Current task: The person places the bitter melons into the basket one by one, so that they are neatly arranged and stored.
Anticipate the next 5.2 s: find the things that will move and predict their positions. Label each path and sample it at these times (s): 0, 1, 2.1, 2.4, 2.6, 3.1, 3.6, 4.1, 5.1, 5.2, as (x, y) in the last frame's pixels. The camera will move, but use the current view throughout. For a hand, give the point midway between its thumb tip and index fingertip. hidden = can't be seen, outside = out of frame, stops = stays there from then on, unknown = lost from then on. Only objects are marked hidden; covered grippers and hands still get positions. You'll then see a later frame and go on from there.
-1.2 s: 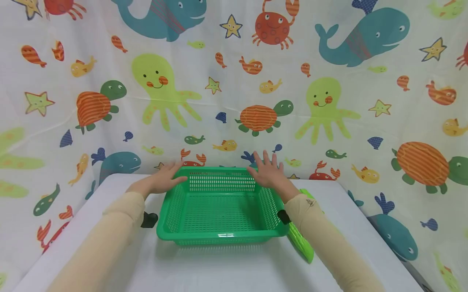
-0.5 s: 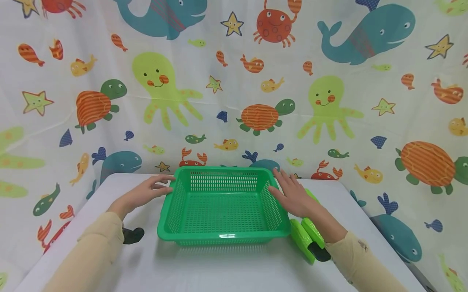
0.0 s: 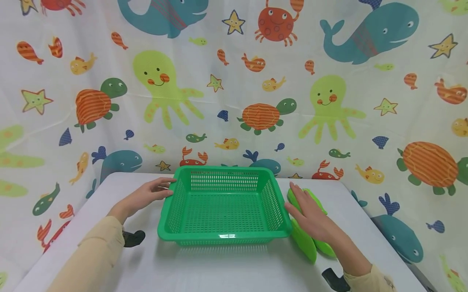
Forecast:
green bitter melon: hidden (334, 234) (344, 228) (330, 202) (302, 190) (255, 183) (227, 184) (207, 192) (194, 203) (193, 203)
right hand: (285, 195) (326, 227) (335, 221) (324, 198) (299, 185) (245, 174) (218, 177) (195, 186) (182, 197) (181, 198)

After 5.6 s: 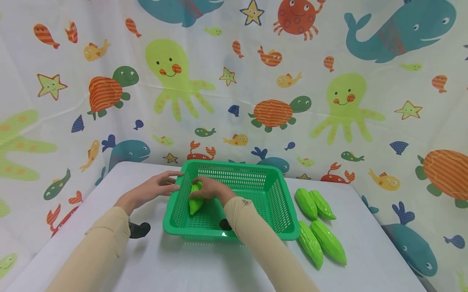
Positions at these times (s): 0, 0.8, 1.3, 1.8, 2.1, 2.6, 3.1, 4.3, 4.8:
green bitter melon: (329, 242) (329, 242) (329, 242) (329, 242) (329, 242) (329, 242) (328, 242) (320, 209) (291, 187)
right hand: (186, 190) (196, 183) (228, 180) (277, 194) (302, 208) (321, 232) (320, 236) (312, 201) (284, 179)

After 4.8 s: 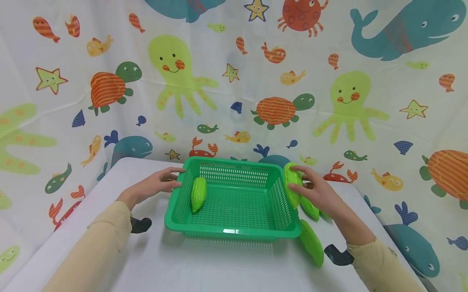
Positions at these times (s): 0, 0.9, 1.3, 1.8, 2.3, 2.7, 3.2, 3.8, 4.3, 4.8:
green bitter melon: (293, 185) (255, 174) (242, 177) (231, 179) (226, 184) (223, 190) (219, 194) (217, 198) stops
right hand: (286, 177) (246, 165) (232, 169) (221, 171) (215, 176) (211, 183) (208, 187) (206, 193) (204, 191) (206, 187)

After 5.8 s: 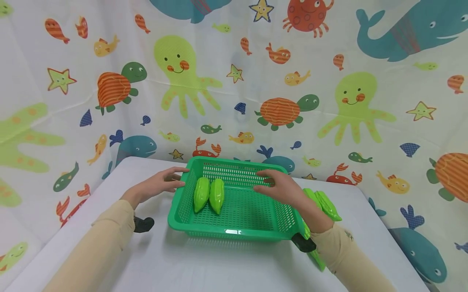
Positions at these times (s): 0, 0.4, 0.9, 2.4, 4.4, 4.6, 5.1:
green bitter melon: (314, 251) (314, 251) (314, 251) (319, 249) (322, 217) (320, 209) (311, 199)
right hand: (251, 182) (276, 190) (298, 207) (306, 242) (317, 208) (316, 202) (307, 190)

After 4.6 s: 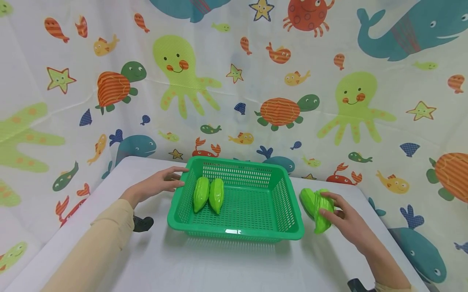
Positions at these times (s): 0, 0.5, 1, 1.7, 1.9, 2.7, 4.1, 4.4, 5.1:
green bitter melon: (323, 211) (314, 200) (305, 190) (294, 178) (290, 175) (260, 179) (233, 191) (233, 194) (232, 196)
right hand: (317, 202) (309, 191) (300, 180) (290, 168) (285, 164) (251, 168) (223, 185) (223, 187) (221, 189)

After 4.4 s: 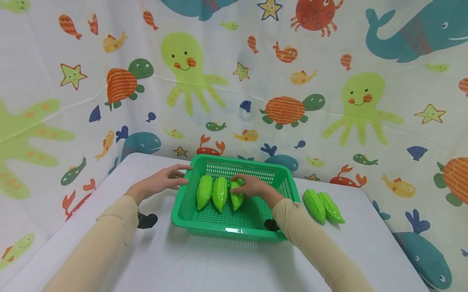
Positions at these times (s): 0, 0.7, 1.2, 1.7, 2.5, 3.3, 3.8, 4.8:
right hand: (226, 187) (225, 189) (225, 188) (231, 185) (259, 173) (303, 184) (317, 192) (326, 205)

